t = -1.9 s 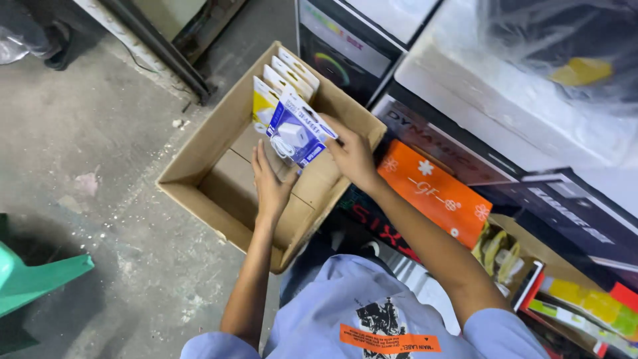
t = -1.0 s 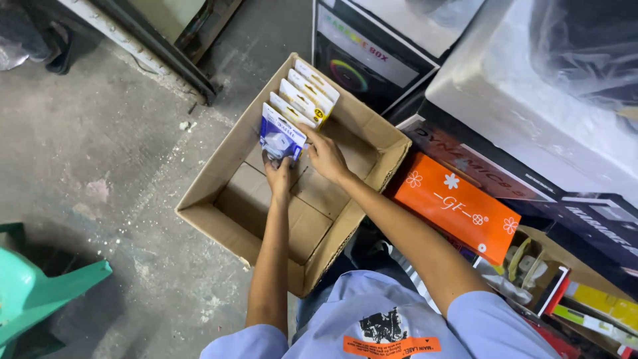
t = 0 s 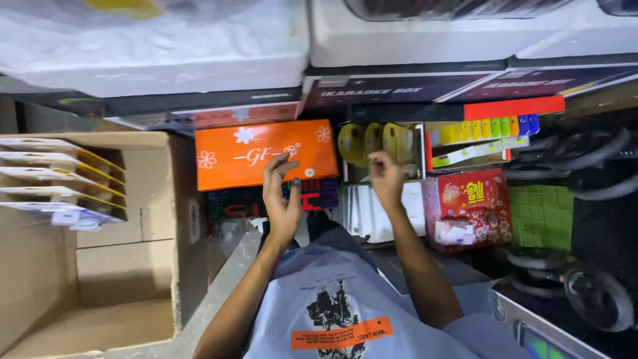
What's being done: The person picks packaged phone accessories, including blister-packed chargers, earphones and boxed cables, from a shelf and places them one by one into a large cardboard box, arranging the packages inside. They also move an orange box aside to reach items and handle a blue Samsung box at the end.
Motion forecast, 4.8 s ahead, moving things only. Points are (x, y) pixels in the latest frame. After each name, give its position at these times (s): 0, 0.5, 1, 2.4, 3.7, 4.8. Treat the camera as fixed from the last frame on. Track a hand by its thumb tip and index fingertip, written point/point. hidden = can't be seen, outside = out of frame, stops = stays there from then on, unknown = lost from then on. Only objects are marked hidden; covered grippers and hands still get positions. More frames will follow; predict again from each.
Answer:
yellow round-top charger blister pack: (351, 147) (348, 146) (353, 141) (137, 239) (63, 234) (51, 235)
left hand: (294, 183)/(294, 164) (331, 195)/(335, 184) (336, 194)/(339, 180) (155, 268)/(68, 264) (81, 241)/(6, 255) (303, 212)/(301, 193)
right hand: (374, 162)/(371, 156) (348, 162)/(354, 141) (356, 161)/(357, 148) (133, 271)/(124, 258) (68, 254)/(52, 242) (344, 176)/(350, 157)

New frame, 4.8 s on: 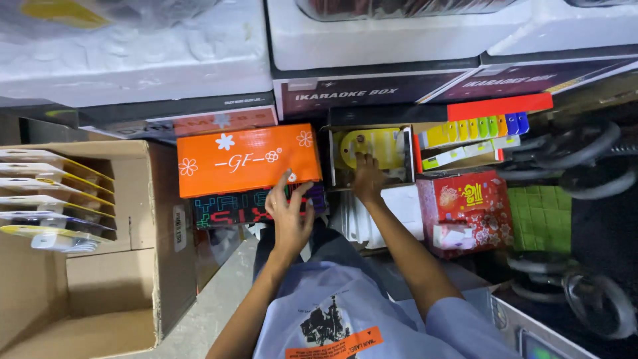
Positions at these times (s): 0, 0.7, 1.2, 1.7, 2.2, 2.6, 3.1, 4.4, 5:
yellow round-top charger blister pack: (367, 149) (365, 148) (368, 149) (373, 145) (350, 176) (278, 197) (132, 259) (72, 253) (54, 250)
left hand: (310, 204)/(307, 184) (324, 202)/(325, 183) (327, 207)/(328, 190) (335, 200)/(336, 184) (364, 221)/(322, 160) (291, 238)/(214, 197) (134, 287)/(8, 300) (81, 259)/outside (216, 213)/(205, 192)
right hand: (350, 172)/(356, 152) (350, 166)/(344, 143) (351, 163)/(351, 162) (369, 157)/(364, 146) (375, 178)/(372, 167) (275, 204)/(271, 194) (67, 303)/(52, 286) (67, 242)/(53, 236) (314, 172)/(309, 168)

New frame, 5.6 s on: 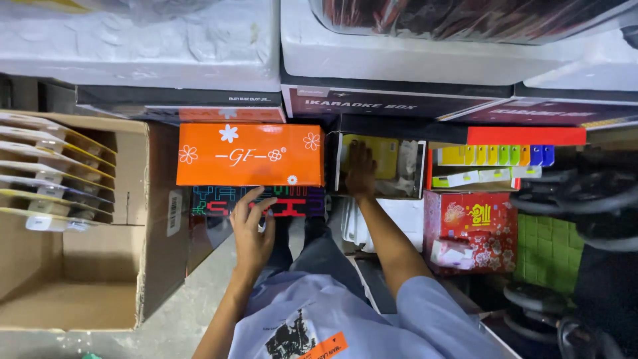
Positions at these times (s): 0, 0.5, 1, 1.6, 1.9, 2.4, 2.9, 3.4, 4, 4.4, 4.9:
yellow round-top charger blister pack: (371, 158) (383, 155) (349, 165) (212, 200) (151, 212) (90, 236) (94, 234) (82, 244) (81, 229) (64, 230) (48, 232)
left hand: (269, 217)/(273, 200) (290, 206)/(295, 191) (307, 207)/(290, 173) (126, 268)/(99, 241) (49, 287)/(16, 267) (51, 292)/outside (43, 284)/outside (40, 272)/outside (40, 249)/outside (55, 245)/outside (100, 219)/(17, 219)
right hand: (352, 168)/(354, 142) (375, 163)/(372, 152) (376, 170)/(376, 161) (212, 190)/(211, 182) (125, 211)/(123, 201) (41, 261)/(36, 255) (12, 264)/(4, 243) (23, 272)/(14, 260) (55, 262)/(32, 246) (76, 240)/(57, 234) (330, 149)/(323, 138)

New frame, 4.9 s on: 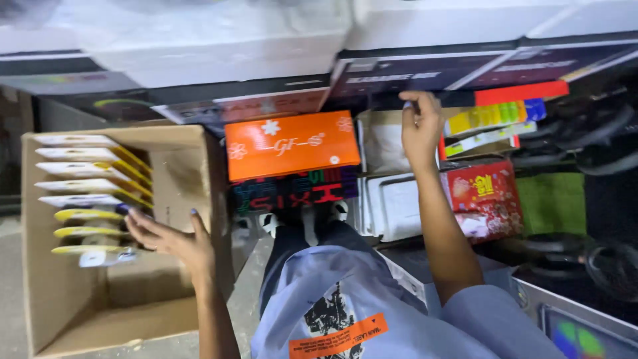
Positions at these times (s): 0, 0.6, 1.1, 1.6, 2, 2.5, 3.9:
black Jordan shoebox: (394, 140) (395, 138) (392, 137) (393, 143) (396, 146) (405, 144) (409, 135)
left hand: (196, 208)/(129, 211) (373, 186)/(371, 162) (392, 182)/(392, 163) (379, 179)/(375, 164) (376, 176)/(370, 163) (386, 186)/(385, 165) (396, 137)/(388, 124)
right hand: (407, 106)/(401, 97) (443, 122)/(453, 89) (442, 133)/(454, 101) (458, 124)/(455, 102) (461, 123)/(452, 103) (456, 132)/(453, 109) (462, 145)/(457, 123)

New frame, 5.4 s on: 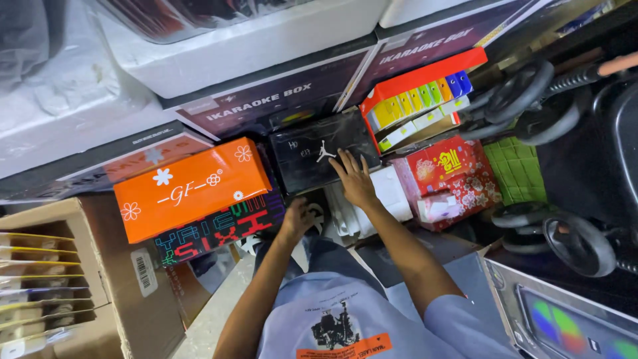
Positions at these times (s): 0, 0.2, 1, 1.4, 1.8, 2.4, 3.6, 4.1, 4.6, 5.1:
black Jordan shoebox: (324, 152) (326, 152) (319, 161) (324, 189) (334, 216) (423, 267) (488, 298) stops
open red-orange shoebox of colorful packages: (419, 102) (419, 102) (419, 102) (419, 102) (419, 102) (419, 102) (419, 102) (421, 112) (400, 136) (368, 160)
left hand: (301, 197)/(307, 198) (297, 183)/(307, 185) (293, 186)/(301, 191) (294, 222)/(308, 224) (300, 253)/(300, 239) (374, 270)/(371, 250) (338, 173)/(339, 163) (384, 125)/(376, 87) (361, 136)/(360, 110) (268, 196)/(249, 148)
right hand: (346, 180)/(331, 157) (341, 187)/(336, 158) (362, 169)/(365, 175) (369, 193)/(369, 193) (381, 227)/(380, 225) (468, 319)/(456, 296) (407, 214)/(405, 211) (394, 153)/(392, 156) (377, 174)/(372, 175) (359, 208)/(364, 192)

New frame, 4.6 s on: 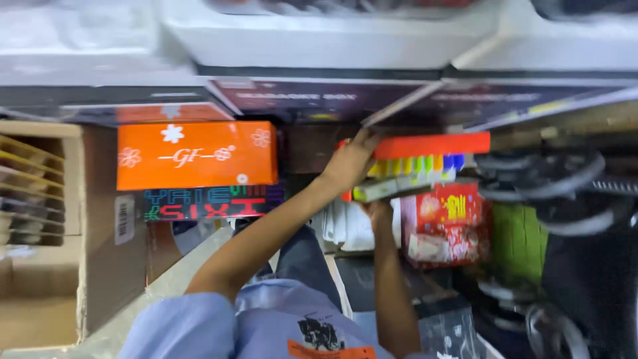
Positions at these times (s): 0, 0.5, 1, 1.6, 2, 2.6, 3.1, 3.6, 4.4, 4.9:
open red-orange shoebox of colorful packages: (409, 168) (393, 193) (229, 169) (167, 144) (160, 142) (158, 154) stops
small white and green accessory box: (377, 189) (377, 189) (377, 189) (377, 189) (377, 189) (377, 189) (40, 227) (69, 214) outside outside
left hand: (372, 162)/(379, 135) (262, 220)/(258, 168) outside outside outside (58, 237)/outside (87, 235)/outside (111, 219)/(38, 202) outside outside
right hand: (374, 193)/(368, 192) (346, 233)/(356, 216) (204, 238)/(205, 227) (142, 218)/(140, 218) (164, 230)/(159, 222) (168, 236)/(169, 238) (121, 247)/(112, 240) (148, 229)/(139, 221) outside outside

